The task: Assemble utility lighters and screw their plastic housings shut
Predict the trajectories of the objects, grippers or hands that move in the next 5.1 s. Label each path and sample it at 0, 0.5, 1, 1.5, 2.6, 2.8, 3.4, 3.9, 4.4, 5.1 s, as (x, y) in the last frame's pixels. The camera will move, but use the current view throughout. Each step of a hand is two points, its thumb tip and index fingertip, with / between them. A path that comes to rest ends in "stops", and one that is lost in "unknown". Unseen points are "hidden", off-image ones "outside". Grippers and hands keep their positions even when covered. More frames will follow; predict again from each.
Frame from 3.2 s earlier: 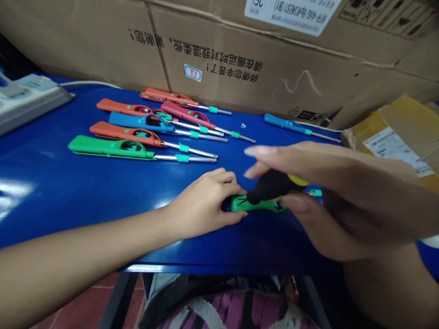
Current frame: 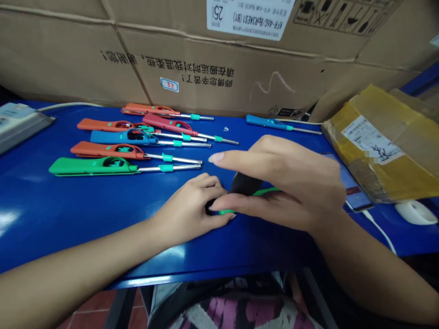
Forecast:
black and yellow screwdriver: (245, 184) (234, 187) (237, 185) (234, 194) (282, 142) (312, 112) (267, 143) stops
green utility lighter: (261, 193) (246, 202) (228, 207) (254, 200) (247, 199) (244, 202) (243, 208) (225, 186) (224, 180) (225, 189)
left hand: (233, 213)/(229, 204) (234, 214)/(231, 205) (234, 215)/(232, 204) (232, 210)/(236, 196) (225, 212)/(224, 203) (215, 216)/(218, 202) (223, 214)/(231, 205) (217, 196)/(224, 189) (222, 191)/(209, 199) (224, 198)/(215, 208)
right hand: (222, 199)/(203, 161) (243, 184)/(205, 173) (234, 197)/(204, 166) (227, 213)/(200, 188) (292, 139)/(303, 101) (338, 97)/(362, 70) (270, 146)/(265, 140) (278, 157)/(273, 166) (258, 181)/(255, 182) (251, 188)/(256, 194)

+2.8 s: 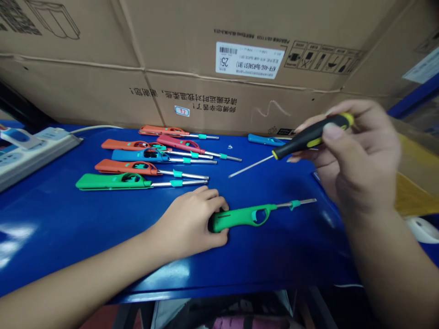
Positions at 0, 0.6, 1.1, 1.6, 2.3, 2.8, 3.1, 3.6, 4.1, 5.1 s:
black and yellow screwdriver: (302, 142) (268, 161) stops
green utility lighter: (248, 216) (248, 222) (231, 201) (230, 195) (230, 204) (231, 206) (230, 199) (234, 165) (278, 142) (286, 144)
left hand: (222, 229)/(225, 216) (229, 227)/(236, 218) (225, 210)/(230, 204) (229, 205)/(216, 213) (230, 212)/(222, 221) (232, 213)/(228, 219) (230, 207)/(227, 210) (235, 173)/(231, 163) (270, 148)/(272, 138) (279, 151)/(282, 143)
right hand: (317, 135)/(331, 118) (271, 163)/(266, 157) (277, 175)/(274, 183) (261, 196)/(258, 197) (255, 202)/(260, 208) (252, 204)/(258, 210) (250, 196)/(250, 199) (274, 173)/(286, 152) (266, 178)/(270, 160) (266, 179)/(269, 161)

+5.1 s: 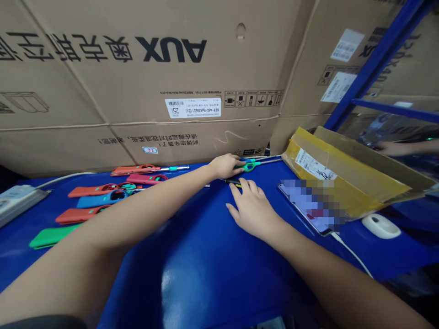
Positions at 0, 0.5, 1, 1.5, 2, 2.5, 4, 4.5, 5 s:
green lighter housing body: (54, 237) (54, 237) (69, 237) (182, 248) (204, 248) (205, 262) stops
green lighter housing cover: hidden hidden hidden hidden (196, 245) (191, 226) (186, 226) (190, 225) (185, 221)
metal nozzle tube with wires: (144, 222) (144, 222) (144, 223) (211, 233) (221, 238) (233, 244) (233, 244) (233, 244) (247, 245)
left hand: (243, 173)/(245, 165) (197, 174)/(202, 171) (86, 240)/(96, 227) (186, 256)/(188, 247) (190, 262)/(202, 238) (181, 251)/(187, 247) (180, 240)/(188, 236) (179, 228)/(181, 225) (180, 232)/(182, 224)
right hand: (229, 203)/(231, 184) (236, 190)/(232, 181) (223, 189)/(219, 186) (208, 246)/(205, 234) (226, 256)/(230, 241) (216, 228)/(217, 223) (226, 221)/(225, 222) (225, 220)/(226, 217) (219, 230)/(229, 225)

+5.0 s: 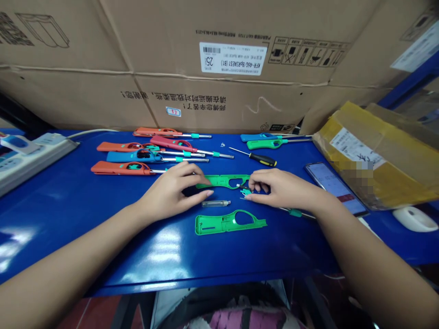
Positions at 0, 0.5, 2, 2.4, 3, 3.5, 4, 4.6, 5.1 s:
metal nozzle tube with wires: (292, 211) (239, 193) (249, 187) (280, 180) (280, 180) (280, 180) (280, 180) (270, 182) (267, 189)
small clear fuel tank: (216, 203) (215, 201) (211, 195) (215, 196) (215, 196) (215, 196) hidden hidden hidden
teal plastic trigger: (246, 193) (246, 193) (246, 193) (246, 193) (246, 193) (236, 197) (249, 175) (280, 170) (283, 184)
left hand: (210, 193)/(211, 187) (211, 203)/(208, 203) (204, 192)/(214, 193) (216, 211)/(215, 209) (222, 230)/(220, 217) (221, 230)/(219, 216) (229, 187)/(231, 182) (234, 179)/(238, 179) (238, 178)/(241, 178)
right hand: (248, 197)/(256, 194) (250, 207)/(254, 207) (255, 185)/(258, 189) (242, 198)/(239, 193) (237, 203)/(234, 198) (239, 200)/(239, 196) (250, 178)/(250, 171) (275, 176)/(262, 167) (274, 189)/(271, 192)

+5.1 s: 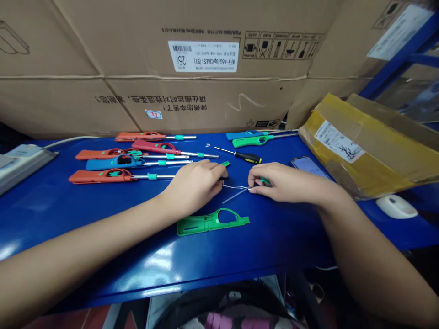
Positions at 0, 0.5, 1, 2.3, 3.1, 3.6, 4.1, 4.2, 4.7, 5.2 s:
metal nozzle tube with wires: (247, 188) (244, 213) (251, 210) (237, 217) stops
teal plastic trigger: (264, 182) (266, 199) (263, 207) (224, 208) (219, 206) (221, 213) (220, 216) (220, 215) (217, 210) (220, 210)
left hand: (218, 180)/(223, 179) (214, 213)/(219, 210) (211, 217)/(218, 211) (208, 212)/(219, 204) (209, 213)/(221, 208) (206, 212)/(219, 210) (207, 214)/(216, 211) (206, 213)/(216, 211) (206, 211)/(213, 207) (206, 213)/(211, 209)
right hand: (255, 188)/(252, 191) (254, 215)/(255, 218) (247, 219)/(249, 218) (222, 220)/(225, 211) (214, 218)/(220, 211) (215, 217)/(217, 213) (215, 219)/(218, 215) (215, 220)/(218, 216) (216, 211)/(213, 212) (217, 213)/(218, 213)

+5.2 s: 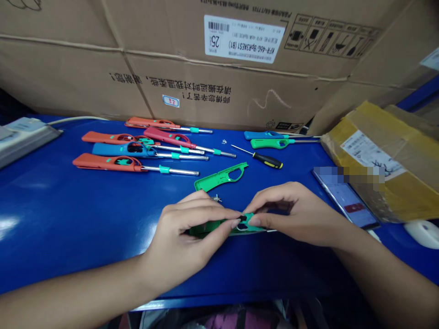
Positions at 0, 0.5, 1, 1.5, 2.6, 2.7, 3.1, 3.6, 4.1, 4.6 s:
metal nozzle tube with wires: (270, 230) (270, 230) (270, 230) (270, 230) (270, 230) (270, 230) (250, 230) (246, 229) (245, 227) (251, 227)
teal plastic trigger: (248, 219) (249, 223) (249, 219) (242, 221) (240, 226) stops
left hand: (236, 223)/(246, 220) (236, 223)/(248, 224) (233, 215)/(240, 213) (233, 251)/(239, 205) (224, 237)/(233, 229) (223, 238)/(233, 228) (217, 242)/(234, 224) (208, 243)/(232, 224) (209, 244)/(236, 223) (211, 249)/(241, 224)
right hand: (248, 223)/(245, 222) (247, 227)/(244, 224) (244, 215)/(242, 209) (238, 220)/(240, 215) (238, 217)/(242, 217) (243, 214)/(247, 217) (251, 227)/(255, 235) (258, 227)/(257, 236) (257, 228)/(254, 236) (253, 225)/(254, 213)

